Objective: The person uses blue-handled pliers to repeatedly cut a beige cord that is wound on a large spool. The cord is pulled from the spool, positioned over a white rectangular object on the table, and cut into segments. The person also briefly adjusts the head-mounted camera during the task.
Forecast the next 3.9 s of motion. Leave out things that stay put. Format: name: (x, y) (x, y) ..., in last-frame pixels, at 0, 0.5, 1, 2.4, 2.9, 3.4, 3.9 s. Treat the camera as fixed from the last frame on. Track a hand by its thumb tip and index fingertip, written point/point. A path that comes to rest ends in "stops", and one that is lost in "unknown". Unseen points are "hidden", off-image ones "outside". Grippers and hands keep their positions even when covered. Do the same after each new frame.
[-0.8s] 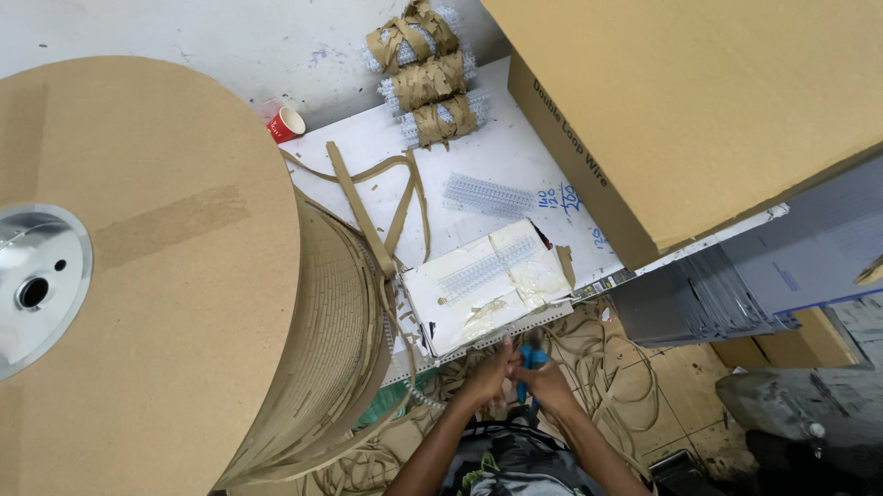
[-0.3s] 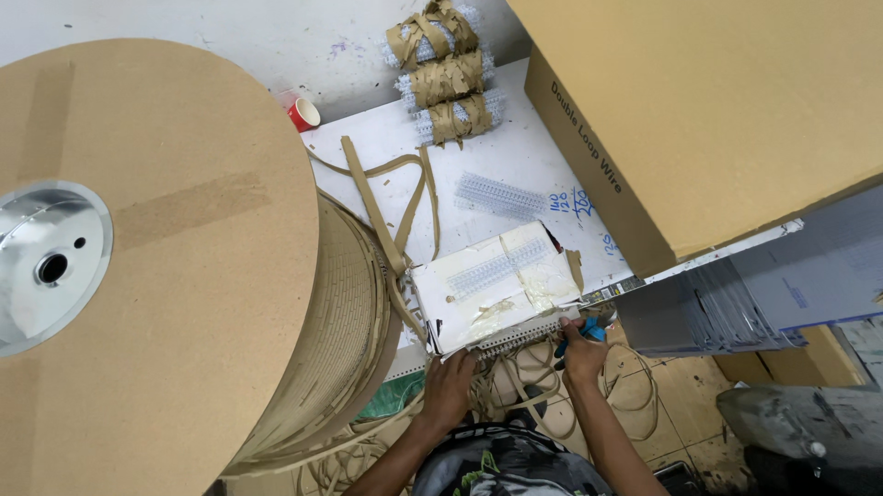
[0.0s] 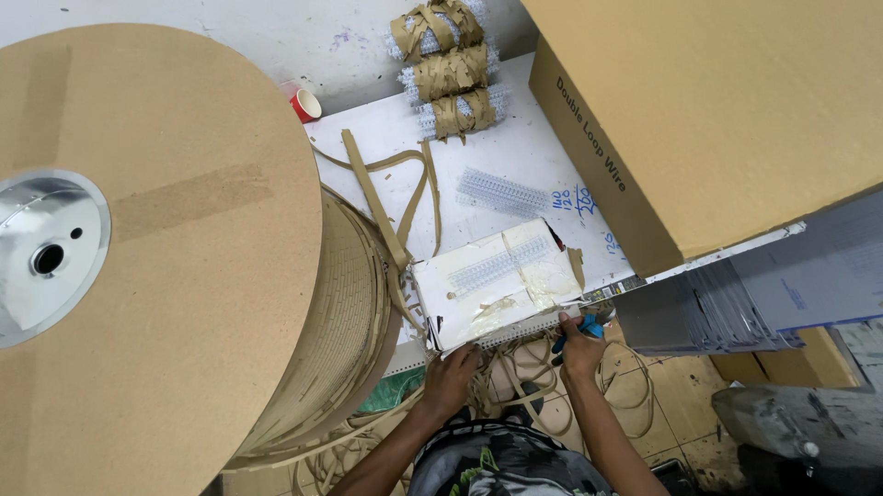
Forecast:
blue-handled pliers: (586, 328) (532, 363) (499, 364) (583, 336) (561, 297) stops
short white double-loop wire segment: hidden hidden hidden (537, 337) (518, 266) (520, 236) (513, 215)
small bunch of white wire segments: (499, 263) (499, 263) (499, 263) (499, 263) (514, 254) (515, 234) (508, 213)
long white double-loop wire strand: (483, 351) (477, 355) (442, 355) (423, 336) stops
left hand: (460, 372)/(480, 348) (468, 376)/(483, 353) (472, 369)/(482, 356) (499, 354)/(504, 348) (511, 287)/(496, 251) (504, 251)/(502, 242) (489, 212)/(499, 205)
right hand: (564, 312)/(571, 326) (512, 361)/(524, 380) (490, 374)/(492, 357) (572, 316)/(569, 325) (550, 276)/(535, 279) (559, 272)/(545, 279) (557, 273)/(543, 281)

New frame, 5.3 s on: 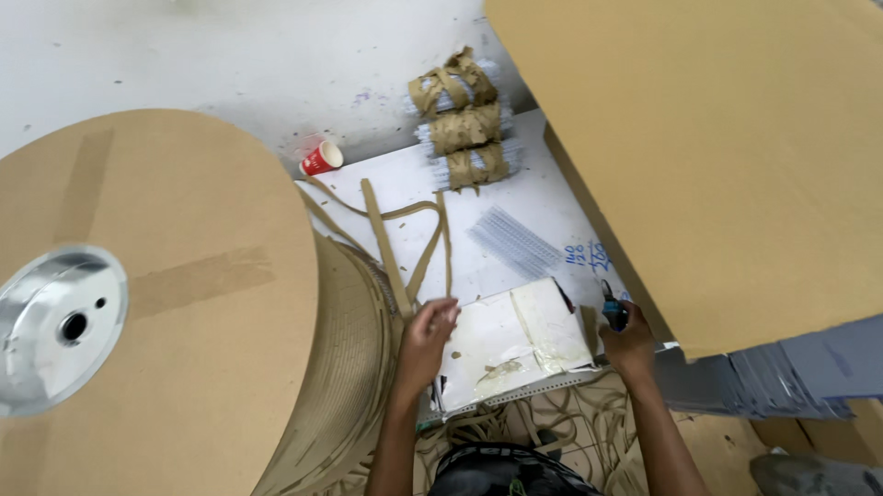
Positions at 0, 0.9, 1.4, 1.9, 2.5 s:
blue-handled pliers: (613, 309) (600, 337) stops
long beige paper cord: hidden (414, 448) outside outside outside
long white double-loop wire strand: (420, 392) (420, 392) (383, 460) (356, 460) (346, 459)
left hand: (454, 315)/(458, 300) outside unknown
right hand: (601, 325)/(620, 303) (438, 451)/(429, 445) (379, 486)/(360, 457) (345, 478)/(345, 461) (337, 474)/(351, 471)

